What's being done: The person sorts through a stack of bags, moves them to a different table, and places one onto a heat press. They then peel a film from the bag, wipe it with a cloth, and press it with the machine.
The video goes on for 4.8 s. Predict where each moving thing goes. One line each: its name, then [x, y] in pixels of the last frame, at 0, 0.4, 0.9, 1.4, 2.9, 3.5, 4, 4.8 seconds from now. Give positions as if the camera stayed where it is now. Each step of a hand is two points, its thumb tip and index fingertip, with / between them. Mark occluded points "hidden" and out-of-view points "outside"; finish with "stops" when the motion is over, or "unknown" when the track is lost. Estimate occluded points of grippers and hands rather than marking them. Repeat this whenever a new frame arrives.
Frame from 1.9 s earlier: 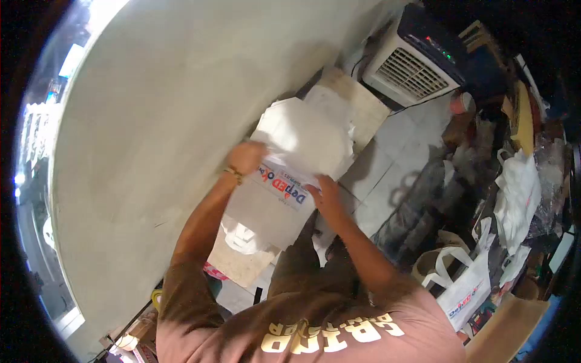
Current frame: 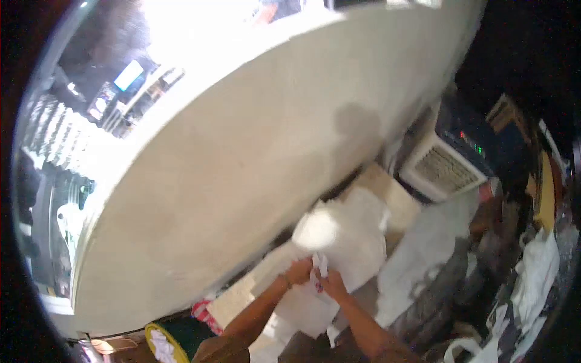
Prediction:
white fabric tie strip: [319, 265] [315, 256] [322, 260] [317, 261] [331, 282] [327, 260] [328, 265] [329, 269]
left hand: [314, 272]/[318, 264] [308, 259]/[307, 254] [305, 277]/[312, 273] [309, 270]/[308, 261] [327, 276]/[342, 269] [318, 269]/[321, 264] [322, 266]/[323, 261] [327, 274]/[324, 275]
right hand: [314, 271]/[318, 276] [336, 270]/[335, 270] [338, 248]/[337, 246] [370, 230]/[369, 225] [320, 272]/[324, 267] [325, 270]/[326, 268] [324, 275]/[326, 268] [327, 277]/[331, 273]

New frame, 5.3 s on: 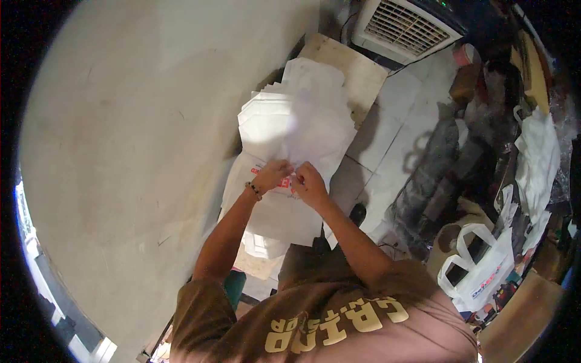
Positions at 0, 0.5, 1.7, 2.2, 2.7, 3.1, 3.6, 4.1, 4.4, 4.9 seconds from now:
bundle of white printed bags: [290, 159] [288, 161] [284, 160] [285, 182] [292, 183] [254, 270] outside outside outside outside
white fabric tie strip: [292, 169] [283, 176] [270, 165] [267, 174] [272, 176] [235, 271] outside outside outside outside
left hand: [291, 169]/[288, 173] [278, 146]/[272, 145] [254, 145]/[250, 146] [301, 299]/[295, 297] [326, 310]/[323, 307] [286, 314]/[284, 308] unknown
right hand: [293, 177]/[298, 177] [293, 195]/[295, 188] [290, 168]/[294, 173] [285, 185]/[284, 179] [277, 177]/[284, 169] [239, 266]/[246, 260] outside outside outside outside

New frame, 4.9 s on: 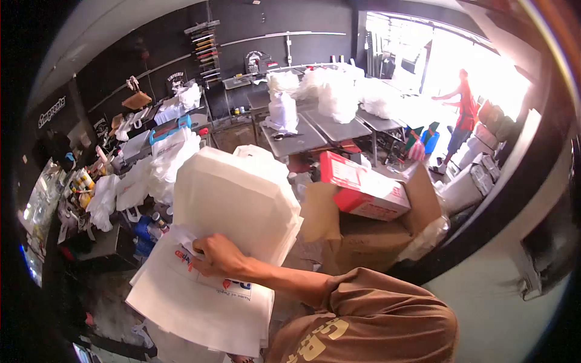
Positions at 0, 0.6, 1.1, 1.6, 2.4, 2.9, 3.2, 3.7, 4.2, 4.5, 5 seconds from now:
bundle of white printed bags: [222, 245] [226, 158] [232, 134] [233, 116] [242, 90] [259, 90] [258, 86] [259, 84] [258, 82] [259, 89] hidden
white fabric tie strip: [186, 239] [215, 132] [218, 109] [222, 93] [233, 73] [253, 69] [253, 69] [253, 69] [253, 69] hidden hidden
left hand: [259, 298]/[260, 296] [191, 217]/[191, 220] [218, 146]/[221, 147] [229, 141]/[231, 146] [228, 110]/[231, 113] [246, 102]/[250, 102] [248, 92]/[253, 94] [249, 86]/[244, 84] [267, 88]/[268, 84] [263, 81]/[265, 79] [268, 87]/[274, 87]
right hand: [196, 256]/[205, 252] [217, 141]/[220, 141] [223, 120]/[226, 119] [224, 102]/[226, 101] [235, 77]/[235, 76] [258, 87]/[262, 84] [264, 84]/[267, 80] [265, 84]/[270, 80] [253, 85]/[255, 83] [251, 107]/[256, 109] [258, 147]/[265, 153]

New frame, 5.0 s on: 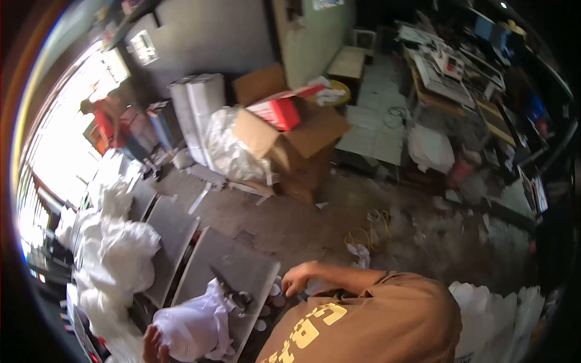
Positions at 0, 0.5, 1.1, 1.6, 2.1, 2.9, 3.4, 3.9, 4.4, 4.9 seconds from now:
left hand: [164, 345]/[156, 330] [335, 239]/[332, 231] [382, 176]/[377, 176] [365, 137]/[360, 139] [350, 105]/[349, 108] [354, 73]/[352, 75] [353, 68]/[352, 71] [350, 50]/[351, 51] [361, 50]/[360, 53] [382, 41]/[381, 43]
right hand: [290, 293]/[285, 286] [381, 231]/[383, 227] [410, 241]/[407, 245] [411, 130]/[411, 134] [391, 77]/[391, 81] [388, 57]/[390, 59] [387, 40]/[388, 42] [403, 38]/[408, 38] [410, 35]/[413, 37] [405, 32]/[407, 33]

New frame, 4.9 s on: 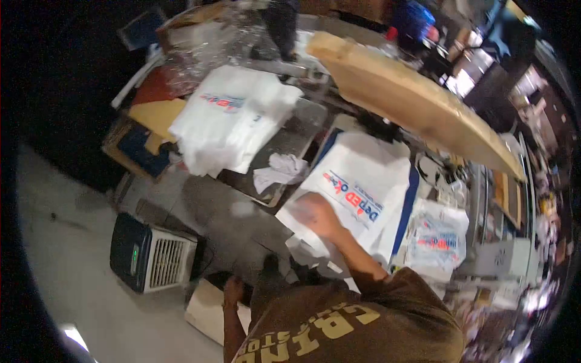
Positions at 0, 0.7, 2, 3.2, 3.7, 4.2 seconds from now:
white DepEd tote bag: [352, 195] [349, 199] [296, 156] [281, 138] stops
white DepEd tote bag: hidden hidden [379, 206] [382, 216] [382, 216] [362, 196]
left hand: [244, 277]/[242, 275] [296, 195]/[294, 187] [243, 153]/[237, 141] [355, 239]/[372, 219] [354, 245]/[379, 224] [349, 210]/[355, 188]
right hand: [299, 210]/[301, 203] [378, 233]/[403, 232] [378, 238]/[394, 233] [463, 144]/[440, 99] [456, 139]/[430, 104] [367, 205]/[385, 193]

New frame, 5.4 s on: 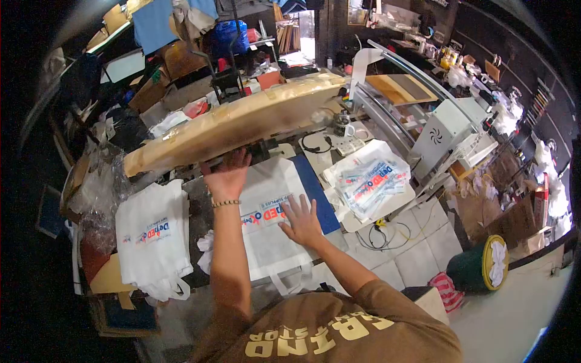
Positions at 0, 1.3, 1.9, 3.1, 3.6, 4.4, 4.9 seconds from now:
heat press upper platen: [238, 123] [282, 220] [277, 224] hidden hidden [197, 145] [197, 145]
crumpled white cloth: [206, 251] [206, 251] [206, 251] [206, 251] [206, 251] [206, 251] [215, 242]
left hand: [197, 154]/[227, 141] [119, 134]/[117, 116] [287, 263]/[278, 259] unknown
right hand: [282, 222]/[285, 201] [381, 208]/[385, 203] [283, 280]/[285, 261] unknown

